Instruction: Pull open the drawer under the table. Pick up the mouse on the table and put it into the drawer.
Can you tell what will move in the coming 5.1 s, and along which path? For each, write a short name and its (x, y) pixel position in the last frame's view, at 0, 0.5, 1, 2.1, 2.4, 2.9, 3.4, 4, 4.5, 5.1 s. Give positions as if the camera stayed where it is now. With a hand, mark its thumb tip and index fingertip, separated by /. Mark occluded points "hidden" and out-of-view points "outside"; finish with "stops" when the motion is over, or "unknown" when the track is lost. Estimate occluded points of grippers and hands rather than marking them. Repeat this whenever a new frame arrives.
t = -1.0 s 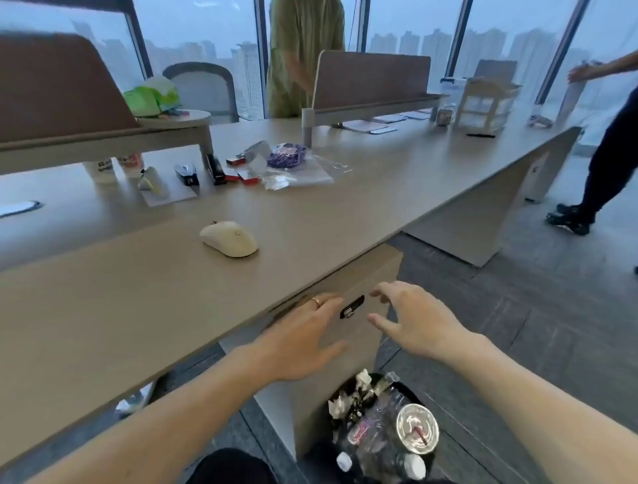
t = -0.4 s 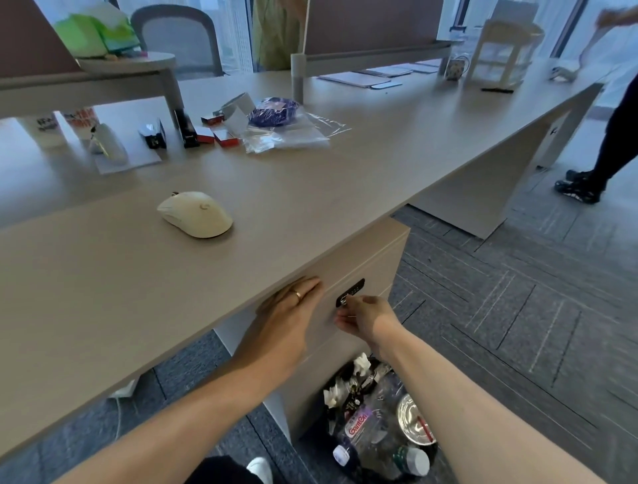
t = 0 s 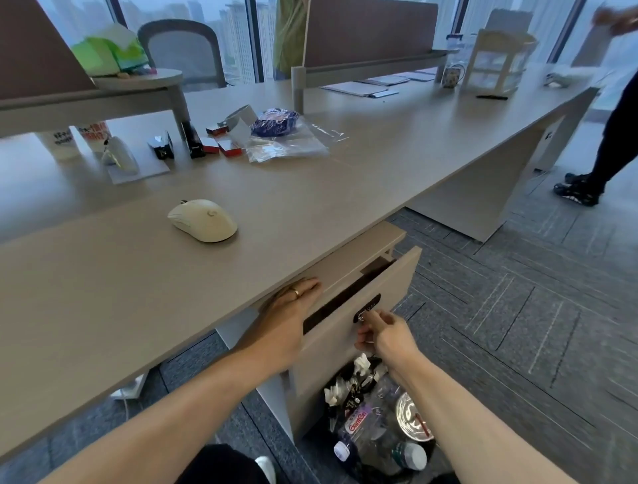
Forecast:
white computer mouse: (203, 221) (203, 221) (203, 221) (203, 221) (203, 221) (203, 221) (194, 217) (385, 229) (448, 305) (379, 328)
light wooden drawer with black lock: (354, 314) (390, 347) (398, 350) (391, 343) (385, 349) stops
left hand: (289, 321)/(320, 275) (286, 332)/(323, 280) (293, 330)/(321, 278) (328, 346)/(348, 312) (180, 285)/(197, 255) (129, 279)/(124, 246) (129, 275)/(122, 243) (231, 306)/(225, 256) (339, 361)/(323, 289) (284, 352)/(315, 296)
right hand: (367, 315)/(362, 325) (456, 387)/(442, 395) (481, 409)/(471, 416) (493, 357)/(493, 389) (337, 260)/(360, 269) (161, 234)/(163, 197) (183, 230)/(171, 208) (383, 249)/(367, 215) (443, 320)/(432, 283) (389, 352)/(372, 325)

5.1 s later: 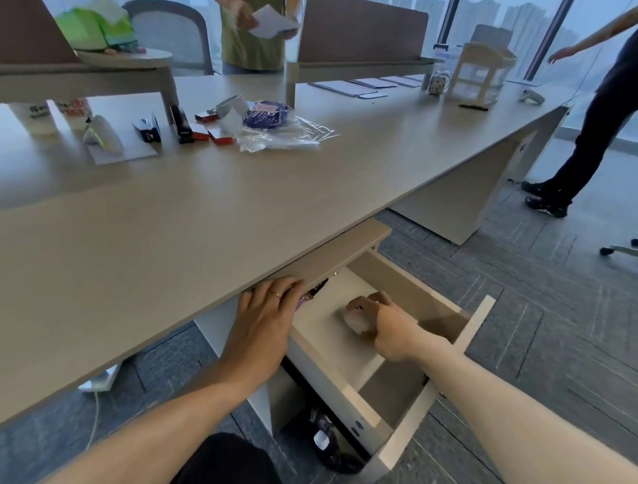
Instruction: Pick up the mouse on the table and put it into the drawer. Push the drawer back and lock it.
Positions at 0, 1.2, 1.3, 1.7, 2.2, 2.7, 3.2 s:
white computer mouse: (363, 319) (370, 342) (370, 342) (370, 342) (370, 342) hidden hidden
light wooden drawer with black lock: (379, 354) (380, 347) (381, 347) (361, 325) (345, 302) (336, 297) (334, 298)
left hand: (271, 339)/(303, 285) (275, 332)/(299, 287) (275, 329)/(299, 285) (323, 316)/(303, 284) (318, 337)/(299, 285) (275, 330)/(298, 286) (273, 336)/(299, 287)
right hand: (371, 342)/(356, 317) (464, 332)/(485, 331) (453, 342)/(446, 343) (407, 307)/(402, 306) (362, 279)/(372, 277) (342, 280)/(354, 269) (336, 278)/(352, 265)

